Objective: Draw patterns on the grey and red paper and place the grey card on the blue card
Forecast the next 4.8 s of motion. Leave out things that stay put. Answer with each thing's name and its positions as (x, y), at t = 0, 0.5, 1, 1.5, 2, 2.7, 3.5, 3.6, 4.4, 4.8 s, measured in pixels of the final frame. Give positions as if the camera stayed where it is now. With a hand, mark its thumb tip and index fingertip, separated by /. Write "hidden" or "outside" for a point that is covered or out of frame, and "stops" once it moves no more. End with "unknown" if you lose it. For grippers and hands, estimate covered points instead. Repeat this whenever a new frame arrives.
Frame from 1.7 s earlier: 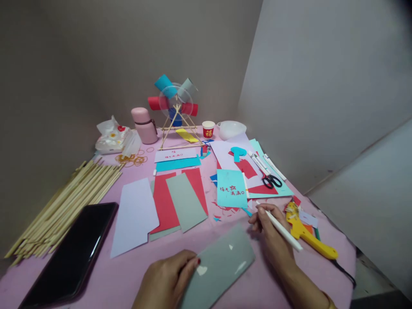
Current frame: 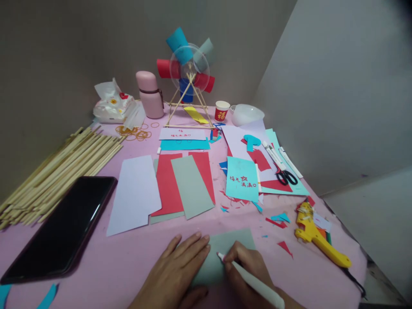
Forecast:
white marker pen with pink tip: (251, 280) (250, 288) (254, 281) (246, 286) (254, 281) (248, 288) (267, 250) (267, 250) (266, 252) (265, 264)
left hand: (197, 287)/(214, 250) (197, 286)/(213, 250) (198, 286)/(213, 249) (197, 282)/(211, 248) (197, 284)/(213, 249) (197, 284)/(212, 249) (199, 286)/(211, 249) (199, 283)/(207, 246) (192, 278)/(190, 242) (191, 281)/(197, 251)
right hand: (228, 262)/(229, 272) (226, 266)/(227, 279) (231, 262)/(232, 272) (224, 268)/(221, 275) (233, 261)/(231, 271) (227, 270)/(226, 276) (243, 241)/(247, 249) (243, 242)/(247, 250) (241, 242)/(245, 248) (240, 253)/(243, 258)

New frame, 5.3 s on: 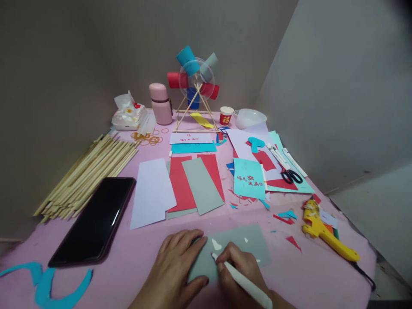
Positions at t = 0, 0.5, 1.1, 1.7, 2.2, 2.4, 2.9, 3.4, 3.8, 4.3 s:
white marker pen with pink tip: (241, 280) (239, 281) (237, 283) (243, 281) (236, 293) (236, 292) (237, 292) (238, 289) (241, 269) (248, 283)
right hand: (222, 262)/(221, 269) (221, 261)/(219, 271) (219, 265)/(215, 273) (227, 261)/(223, 270) (224, 281)/(216, 284) (224, 279)/(216, 284) (223, 280)/(216, 284) (224, 274)/(219, 281) (222, 251)/(222, 263) (228, 264)/(227, 275)

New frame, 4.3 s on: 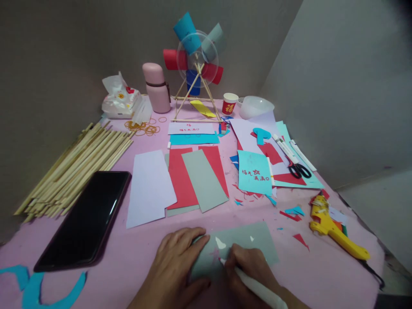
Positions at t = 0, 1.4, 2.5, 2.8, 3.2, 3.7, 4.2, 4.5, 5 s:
white marker pen with pink tip: (254, 284) (276, 275) (267, 290) (302, 265) (296, 264) (295, 277) (284, 276) (288, 274) (285, 281)
left hand: (197, 276)/(210, 240) (196, 276)/(210, 239) (200, 273)/(210, 238) (199, 271)/(208, 237) (203, 264)/(223, 241) (226, 276)/(242, 255) (227, 277)/(239, 258) (225, 281)/(238, 261) (227, 277)/(238, 260)
right hand: (232, 263)/(231, 275) (248, 254)/(251, 264) (245, 275)/(244, 283) (268, 249)/(273, 259) (267, 250)/(271, 257) (265, 258)/(270, 266) (259, 257)/(259, 267) (261, 256)/(263, 264) (261, 260)/(258, 268)

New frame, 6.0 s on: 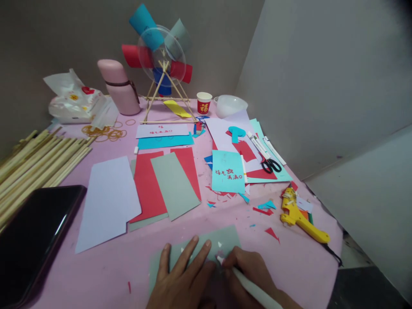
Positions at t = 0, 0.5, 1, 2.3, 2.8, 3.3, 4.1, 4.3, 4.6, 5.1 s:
grey paper card: (195, 259) (195, 259) (195, 259) hidden (206, 261) stops
white marker pen with pink tip: (250, 287) (260, 282) (264, 255) (293, 266) (233, 273) (221, 281) (219, 283) stops
left hand: (197, 293)/(213, 267) (199, 289)/(212, 267) (195, 282)/(211, 268) unknown
right hand: (229, 269)/(225, 278) (236, 264)/(237, 278) (243, 236)/(243, 234) (265, 240)/(262, 235) (206, 262)/(205, 262) (203, 269)/(200, 278) (199, 269)/(195, 277) (198, 269)/(194, 278) (198, 268)/(194, 276) (198, 269)/(194, 274)

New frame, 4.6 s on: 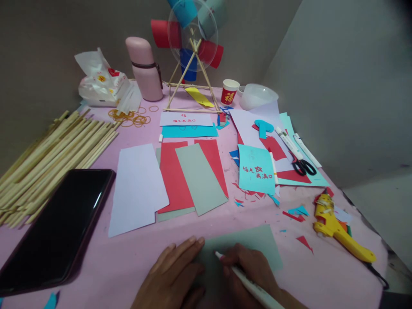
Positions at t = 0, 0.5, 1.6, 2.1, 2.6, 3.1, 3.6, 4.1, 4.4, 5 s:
right hand: (226, 266)/(222, 272) (227, 266)/(222, 271) (228, 264)/(222, 266) (229, 272)/(222, 279) (231, 265)/(223, 267) (236, 267)/(230, 274) (237, 269)/(231, 273) (226, 270)/(222, 274) (228, 266)/(222, 273) (235, 262)/(230, 268)

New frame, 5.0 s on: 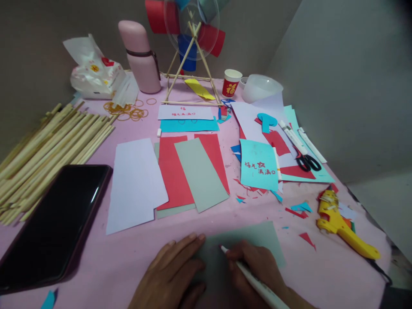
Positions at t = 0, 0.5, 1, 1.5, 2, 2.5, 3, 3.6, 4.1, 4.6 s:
white marker pen with pink tip: (255, 282) (247, 288) (245, 288) (246, 288) (256, 285) (292, 268) (273, 275) (268, 273) (266, 279) (269, 273)
left hand: (199, 282)/(203, 267) (199, 282)/(203, 269) (199, 283)/(205, 264) (198, 282)/(203, 267) (199, 283)/(203, 269) (199, 281)/(205, 269) (195, 280)/(219, 267) stops
right hand: (236, 259)/(231, 265) (230, 271)/(224, 277) (229, 268)/(224, 274) (232, 267)/(224, 273) (240, 266)/(233, 273) (254, 247)/(257, 257) (248, 257)/(244, 262) (245, 255)/(240, 258) (245, 260)/(238, 265) (245, 254)/(240, 257)

